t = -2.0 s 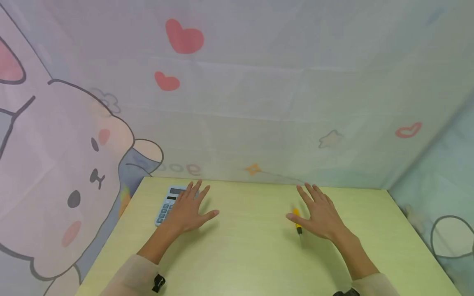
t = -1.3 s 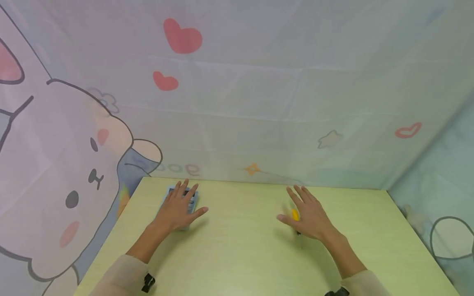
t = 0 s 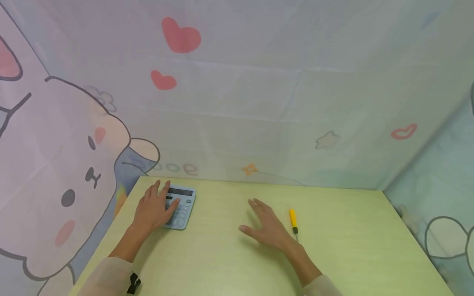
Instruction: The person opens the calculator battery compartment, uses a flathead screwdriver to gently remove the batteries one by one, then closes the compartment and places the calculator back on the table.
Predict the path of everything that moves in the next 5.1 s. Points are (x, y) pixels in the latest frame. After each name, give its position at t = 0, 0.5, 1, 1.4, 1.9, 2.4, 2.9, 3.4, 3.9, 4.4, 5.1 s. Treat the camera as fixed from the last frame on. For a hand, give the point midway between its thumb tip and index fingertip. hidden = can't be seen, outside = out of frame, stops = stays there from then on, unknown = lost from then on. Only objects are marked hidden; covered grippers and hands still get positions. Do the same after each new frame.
light blue calculator: (177, 207) (177, 207) (177, 207) (177, 207) (177, 207) (177, 207) (177, 207) (179, 208) (179, 208) (184, 207) (196, 208)
left hand: (177, 188) (173, 187) (173, 186) (172, 185) (169, 186) (166, 188) (168, 188) (169, 189) (169, 188) (172, 187) (183, 188)
right hand: (244, 209) (231, 211) (221, 210) (215, 214) (205, 215) (199, 215) (194, 214) (190, 214) (186, 215) (199, 209) (211, 208)

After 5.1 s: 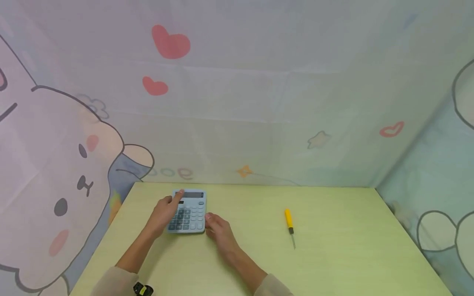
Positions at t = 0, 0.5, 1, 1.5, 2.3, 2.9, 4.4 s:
light blue calculator: (188, 211) (198, 214) (207, 215) (214, 218) (232, 220) (244, 223) (251, 226)
left hand: (178, 191) (186, 193) (196, 195) (202, 198) (218, 200) (230, 202) (236, 209)
right hand: (206, 211) (215, 212) (224, 211) (232, 213) (248, 216) (260, 217) (263, 219)

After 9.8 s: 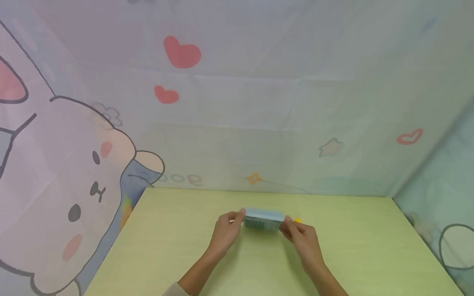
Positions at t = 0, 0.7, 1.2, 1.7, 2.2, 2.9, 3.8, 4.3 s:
light blue calculator: (264, 219) (264, 219) (264, 221) (265, 223) (263, 226) (263, 231) (262, 237) (260, 237)
left hand: (242, 209) (243, 211) (242, 213) (244, 216) (243, 215) (243, 222) (243, 228) (242, 229)
right hand: (278, 216) (278, 219) (278, 218) (278, 218) (277, 220) (276, 225) (275, 232) (274, 233)

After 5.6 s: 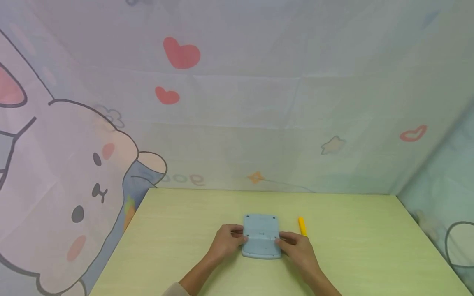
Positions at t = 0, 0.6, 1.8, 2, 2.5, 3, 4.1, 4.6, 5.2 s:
left hand: (243, 228) (243, 228) (253, 225) (254, 226) (257, 226) (257, 229) stops
right hand: (273, 231) (273, 230) (269, 228) (267, 228) (262, 229) (258, 230) stops

